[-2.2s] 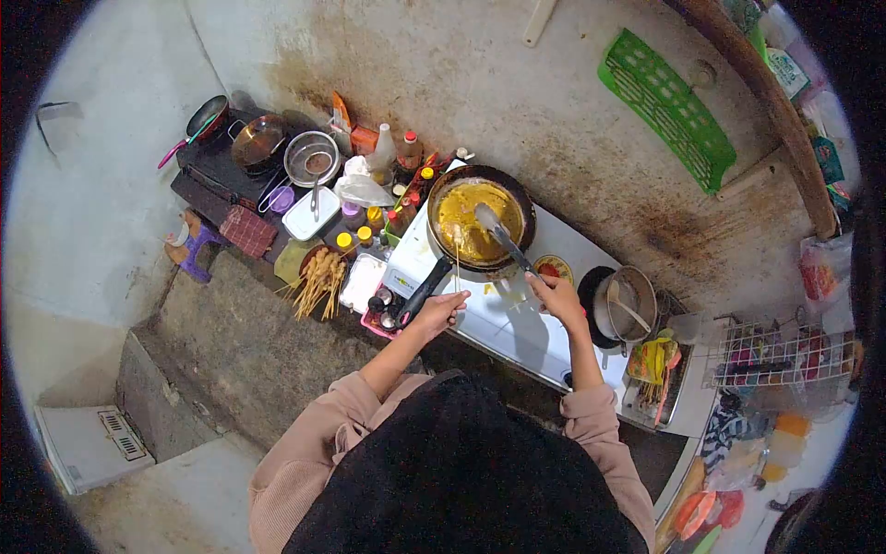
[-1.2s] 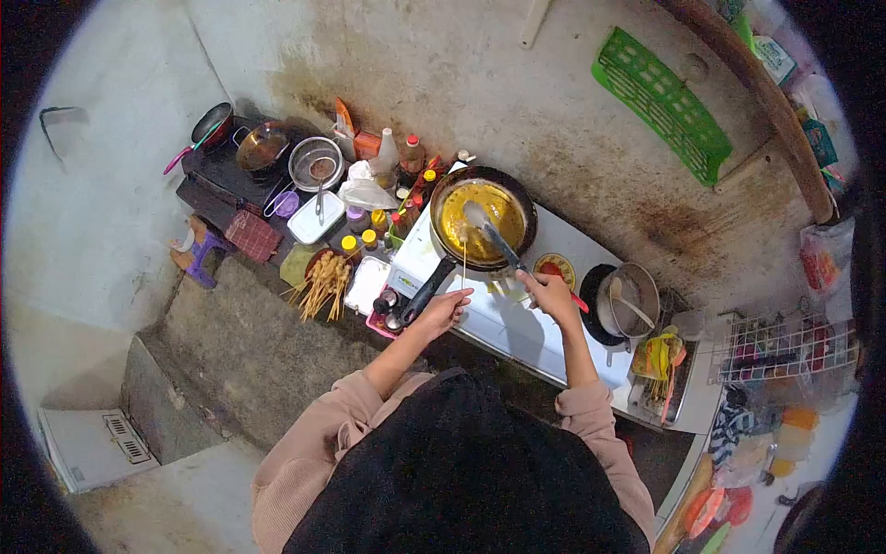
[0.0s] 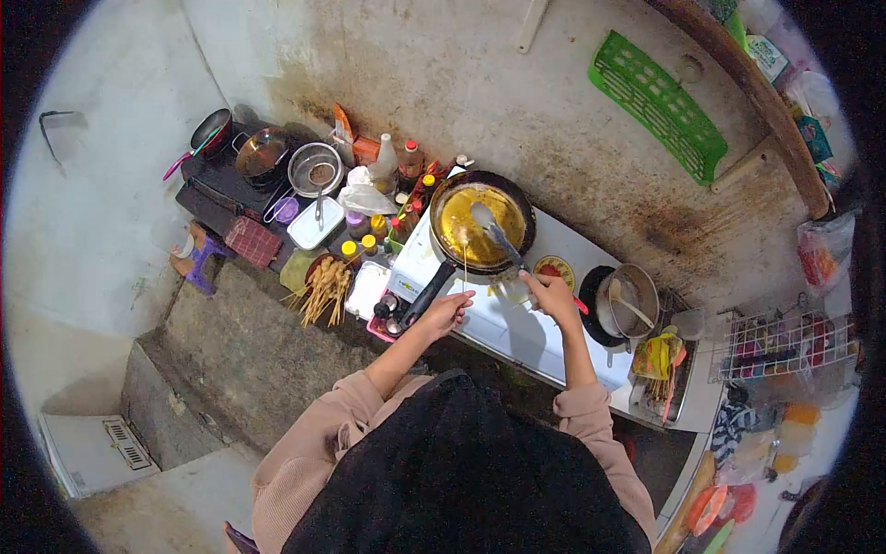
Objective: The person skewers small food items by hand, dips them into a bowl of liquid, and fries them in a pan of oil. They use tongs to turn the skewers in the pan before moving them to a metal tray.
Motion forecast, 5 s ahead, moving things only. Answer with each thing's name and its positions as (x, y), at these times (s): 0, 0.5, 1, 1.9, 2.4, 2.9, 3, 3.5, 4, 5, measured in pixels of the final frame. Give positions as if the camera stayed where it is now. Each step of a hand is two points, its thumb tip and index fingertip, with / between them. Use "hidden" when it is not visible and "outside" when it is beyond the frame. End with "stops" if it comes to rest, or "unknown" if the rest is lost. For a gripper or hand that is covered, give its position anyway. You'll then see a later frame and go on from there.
metal tongs with black handles: (503, 241) (506, 250) (499, 246) (553, 247) (604, 288) (615, 297) (615, 298) (612, 300) (616, 302) (605, 303)
wooden skewers with small food pieces: (465, 260) (465, 261) (468, 265) (505, 254) (543, 288) (546, 290) (548, 292) (552, 298) (545, 291) (552, 285)
left hand: (468, 295)/(475, 293) (469, 292)/(475, 294) (470, 294)/(475, 297) (487, 300)/(480, 302) (517, 307)/(509, 306) (526, 296)/(515, 291) (526, 305)/(519, 293) (526, 298)/(525, 295) (525, 292)/(525, 296) (535, 289)/(529, 299)
right hand: (524, 273)/(527, 292) (523, 278)/(535, 291) (521, 279)/(532, 290) (568, 282)/(575, 281) (621, 327)/(623, 324) (637, 338)/(636, 334) (638, 339)/(637, 335) (635, 341)/(636, 336) (639, 345)/(638, 339) (629, 345)/(634, 334)

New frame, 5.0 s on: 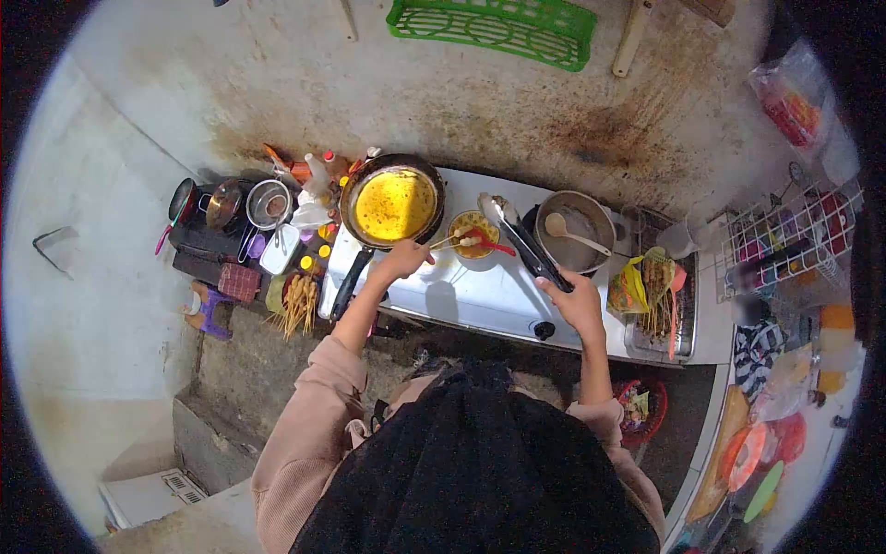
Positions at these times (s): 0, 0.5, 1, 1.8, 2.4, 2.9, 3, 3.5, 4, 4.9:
metal tongs with black handles: (525, 242) (526, 241) (695, 311) (665, 318) stops
wooden skewers with small food pieces: (448, 241) (449, 235) (465, 242) (461, 238) (442, 241) (439, 231) (439, 230) (447, 241) (447, 237) (435, 229)
left hand: (427, 251)/(429, 262) (431, 248)/(425, 257) (441, 256)/(441, 267) (446, 263)/(444, 273) (423, 260)/(419, 270) (423, 246)/(419, 256) (424, 245)/(420, 254) (433, 252)/(433, 262) (430, 253)/(430, 263) (417, 256)/(424, 266)
right hand: (541, 283)/(555, 269) (543, 276)/(560, 261) (678, 328)/(695, 341) (636, 318)/(648, 313) (502, 236)/(500, 235) (511, 237)/(502, 239) (515, 239)/(505, 241) (523, 241)/(513, 240) (520, 237)/(514, 234) (474, 273)/(476, 283)

